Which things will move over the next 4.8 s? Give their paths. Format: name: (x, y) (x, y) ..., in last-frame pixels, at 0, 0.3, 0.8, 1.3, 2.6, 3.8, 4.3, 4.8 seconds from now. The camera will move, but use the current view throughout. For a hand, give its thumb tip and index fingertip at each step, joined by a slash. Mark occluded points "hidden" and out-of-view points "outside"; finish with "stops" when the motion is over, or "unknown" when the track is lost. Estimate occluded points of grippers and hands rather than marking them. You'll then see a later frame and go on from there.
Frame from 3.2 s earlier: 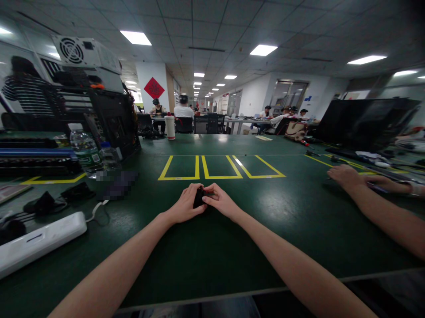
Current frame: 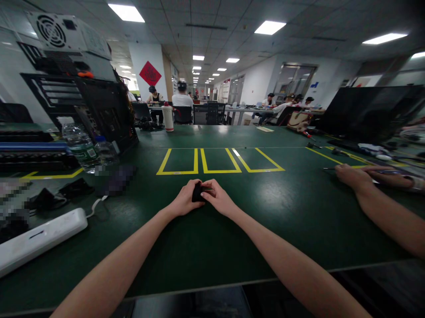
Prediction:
small black plastic device: (197, 193) (197, 193) (197, 193) (197, 193) (196, 194) (197, 193) (197, 193) (130, 254)
small black piece: hidden hidden hidden hidden hidden (209, 193) (218, 193) hidden
left hand: (204, 203)/(204, 183) (203, 204)/(204, 184) (203, 205)/(203, 184) (203, 205)/(203, 184) (203, 206)/(202, 184) (203, 206)/(202, 186) (204, 205)/(202, 185) (137, 267)/(144, 225)
right hand: (205, 194)/(203, 187) (203, 200)/(202, 189) (204, 198)/(201, 188) (204, 197)/(201, 187) (205, 201)/(200, 188) (210, 197)/(208, 183) (215, 199)/(216, 183) (140, 276)/(137, 234)

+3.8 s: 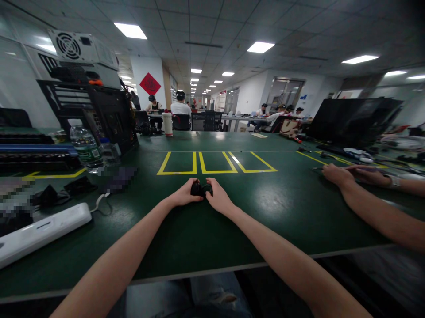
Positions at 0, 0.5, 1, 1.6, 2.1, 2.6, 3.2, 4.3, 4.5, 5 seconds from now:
small black plastic device: (197, 188) (196, 188) (138, 236) (45, 258) (123, 226) (198, 189) stops
left hand: (202, 199)/(201, 182) (203, 198)/(201, 181) (143, 249)/(148, 213) (56, 266)/(65, 232) (131, 233)/(133, 206) (205, 201)/(204, 180) (204, 204)/(203, 180) (201, 201)/(204, 182) stops
right hand: (209, 192)/(206, 179) (213, 193)/(214, 180) (147, 253)/(144, 218) (42, 279)/(65, 241) (124, 222)/(128, 215) (202, 190)/(202, 183) (201, 195)/(200, 187) (202, 191)/(200, 187) (203, 189)/(201, 185) (202, 193)/(202, 186)

